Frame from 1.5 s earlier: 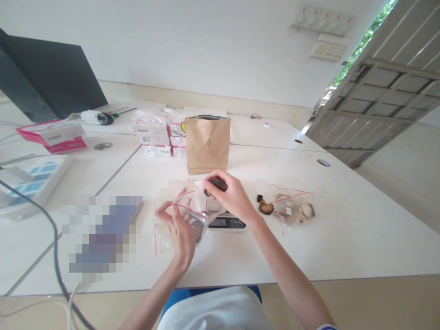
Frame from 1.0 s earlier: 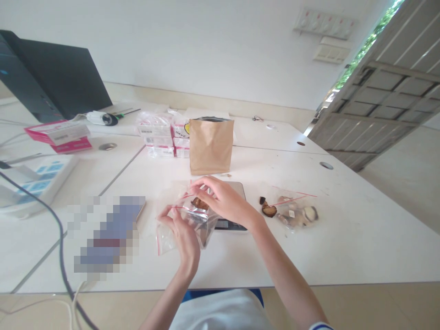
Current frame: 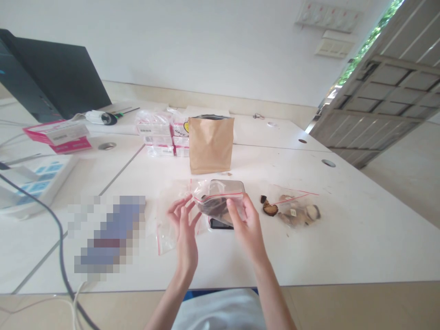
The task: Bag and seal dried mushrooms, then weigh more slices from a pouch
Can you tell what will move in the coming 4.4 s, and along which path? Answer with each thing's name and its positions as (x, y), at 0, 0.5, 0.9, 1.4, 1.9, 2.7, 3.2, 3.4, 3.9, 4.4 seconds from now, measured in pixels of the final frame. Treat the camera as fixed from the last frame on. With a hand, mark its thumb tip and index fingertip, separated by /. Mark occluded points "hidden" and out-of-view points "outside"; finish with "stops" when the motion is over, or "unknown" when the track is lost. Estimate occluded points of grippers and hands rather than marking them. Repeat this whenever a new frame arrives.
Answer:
clear zip bag with red seal: (219, 204) (223, 214) (224, 223) (228, 218) (221, 218) (222, 217) (226, 209) (228, 212) (225, 213) (227, 217)
handful of dark dried mushrooms: (214, 207) (219, 219) (225, 226) (226, 224) (217, 223) (214, 224) (218, 210) (220, 216) (220, 216) (220, 222)
left hand: (182, 205)/(184, 201) (203, 206)/(206, 213) (199, 198)/(198, 209) (201, 204)/(210, 204) (187, 205)/(194, 210) (189, 200)/(193, 201) (193, 197)/(195, 198) (195, 197)/(201, 201) (199, 202)/(196, 202) (203, 206)/(203, 203)
right hand: (227, 201)/(225, 196) (239, 203)/(234, 207) (248, 213)/(239, 212) (257, 208)/(248, 209) (255, 202)/(247, 212) (258, 202)/(247, 210) (262, 200)/(255, 202) (266, 198)/(256, 206) (255, 201)/(253, 202) (255, 201)/(245, 199)

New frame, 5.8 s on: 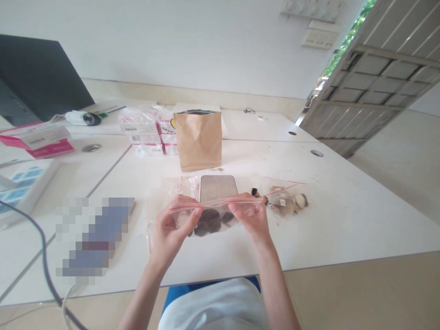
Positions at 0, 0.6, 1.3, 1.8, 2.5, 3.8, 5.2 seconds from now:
clear zip bag with red seal: (214, 215) (214, 218) (213, 216) (210, 217) (249, 219) (302, 211) (302, 211)
handful of dark dried mushrooms: (209, 221) (210, 224) (211, 223) (208, 223) (246, 226) (296, 210) (296, 210)
brown kraft paper pouch: (199, 141) (199, 141) (199, 141) (199, 141) (199, 141) (201, 140) (211, 160)
small dark mushroom piece: (254, 192) (254, 192) (254, 192) (254, 192) (254, 192) (253, 194) (212, 184)
left hand: (200, 209)/(202, 212) (206, 211)/(205, 214) (207, 206)/(209, 209) (207, 206)/(208, 206) (193, 197)/(221, 209) (188, 137)/(183, 121) (199, 167)/(195, 171)
right hand: (227, 203)/(224, 201) (228, 205)/(221, 200) (219, 203)/(219, 206) (212, 204)/(211, 208) (282, 188)/(266, 205) (252, 197)/(246, 192) (210, 166)/(197, 168)

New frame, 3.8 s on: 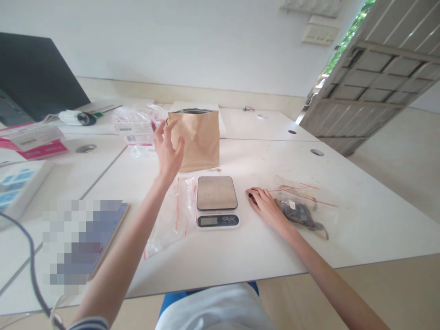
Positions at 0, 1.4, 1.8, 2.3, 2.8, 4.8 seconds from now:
brown kraft paper pouch: (196, 140) (204, 160) (195, 166) (204, 163) (207, 167) hidden
small dark mushroom piece: (251, 195) (208, 187) stops
left hand: (182, 137)/(177, 121) (193, 169)/(190, 173) (189, 170)/(192, 175) (186, 170)/(190, 169) (189, 175)/(196, 175) unknown
right hand: (250, 198)/(244, 193) (205, 168)/(192, 170) (204, 164)/(190, 164) (208, 180)/(202, 180) (189, 171)/(186, 170) (213, 176)/(204, 177)

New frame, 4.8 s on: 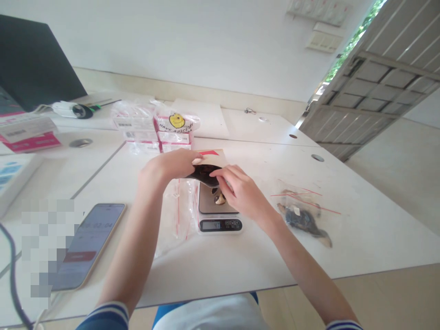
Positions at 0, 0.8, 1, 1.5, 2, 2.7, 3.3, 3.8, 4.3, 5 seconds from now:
pale dried mushroom cap: hidden hidden hidden hidden hidden hidden hidden hidden (206, 176) (229, 199)
right hand: (220, 179)/(210, 179) (194, 164)/(189, 168) (206, 183)/(200, 181) (214, 210)/(204, 206) (216, 210)/(200, 201) (203, 195)/(202, 195) (216, 182)/(203, 181) (192, 164)/(192, 162) (214, 185)/(206, 184) (240, 199)/(226, 195)

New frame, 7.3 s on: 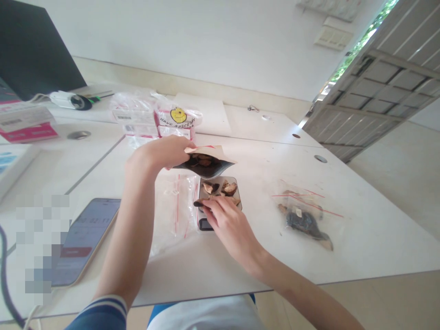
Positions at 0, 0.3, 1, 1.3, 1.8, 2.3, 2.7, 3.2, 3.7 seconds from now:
small dark mushroom piece: hidden hidden hidden hidden hidden (236, 182) (256, 200) (257, 200) hidden
left hand: (186, 158)/(196, 150) (187, 160)/(198, 153) (191, 162)/(200, 161) (190, 161)/(198, 164) (190, 161)/(199, 162) (191, 159)/(201, 155) (191, 155)/(200, 152) stops
right hand: (208, 208)/(202, 204) (209, 208)/(201, 207) (225, 200)/(225, 189) (224, 199)/(225, 192) (225, 201)/(222, 190) (241, 186)/(237, 177) (261, 204)/(256, 196) (261, 202)/(256, 190) (231, 185)/(221, 184)

